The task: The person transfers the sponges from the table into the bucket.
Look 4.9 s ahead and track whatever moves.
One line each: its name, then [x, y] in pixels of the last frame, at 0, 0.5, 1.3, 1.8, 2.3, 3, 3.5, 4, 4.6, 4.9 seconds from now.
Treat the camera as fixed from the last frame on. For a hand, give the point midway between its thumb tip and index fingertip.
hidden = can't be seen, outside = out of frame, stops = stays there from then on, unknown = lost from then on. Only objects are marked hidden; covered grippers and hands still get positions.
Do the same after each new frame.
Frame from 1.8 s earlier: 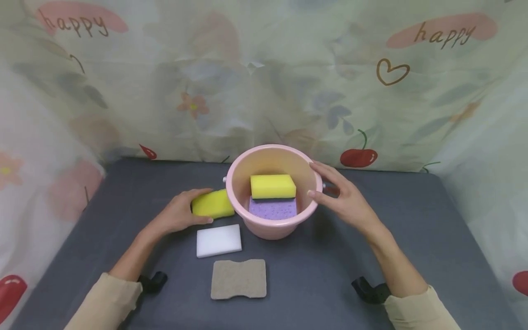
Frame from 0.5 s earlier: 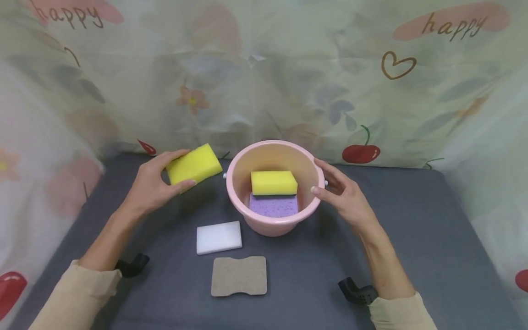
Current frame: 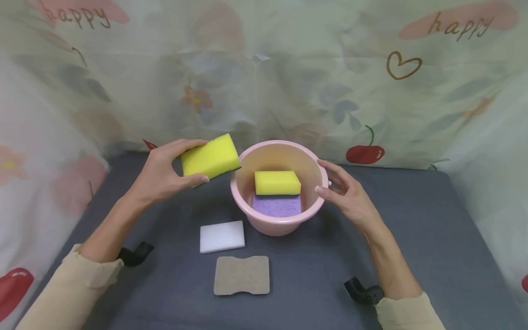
yellow sponge: [211, 158] [236, 166] [268, 175] [276, 184] [276, 199] stops
left hand: [211, 161] [236, 169] [266, 178] [275, 187] [276, 189] [249, 183] [231, 193] [229, 217] [221, 232] [222, 234]

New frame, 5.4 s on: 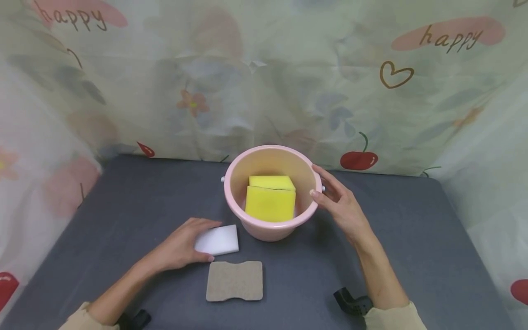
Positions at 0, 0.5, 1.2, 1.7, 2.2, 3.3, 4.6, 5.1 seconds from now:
white sponge: [216, 240] [213, 232] [196, 200] [191, 174] [208, 167] [258, 170] [271, 179] [270, 178]
left hand: [220, 238] [218, 229] [201, 197] [192, 176] [208, 172] [254, 171] [273, 170] [267, 168]

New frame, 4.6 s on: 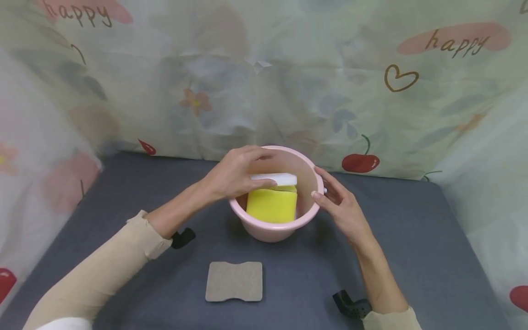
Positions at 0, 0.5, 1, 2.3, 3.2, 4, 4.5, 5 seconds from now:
gray contoured sponge: [234, 280] [234, 280] [234, 280] [234, 280] [234, 280] [235, 280] [243, 278] [248, 272]
left hand: [275, 171] [270, 169] [258, 174] [230, 216] [232, 268] [235, 279] [239, 280] [244, 274]

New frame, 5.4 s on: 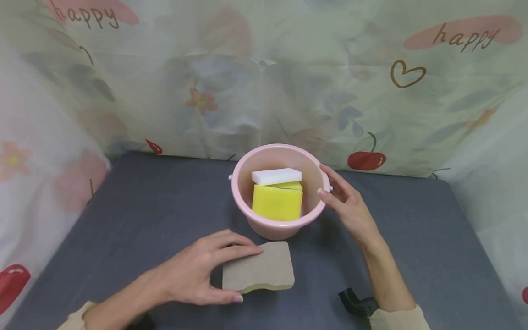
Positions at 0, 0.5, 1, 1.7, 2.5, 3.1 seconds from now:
gray contoured sponge: [258, 267] [259, 250] [261, 225] [269, 192] [282, 181] [280, 196]
left hand: [253, 269] [253, 251] [253, 228] [258, 196] [273, 187] [274, 192]

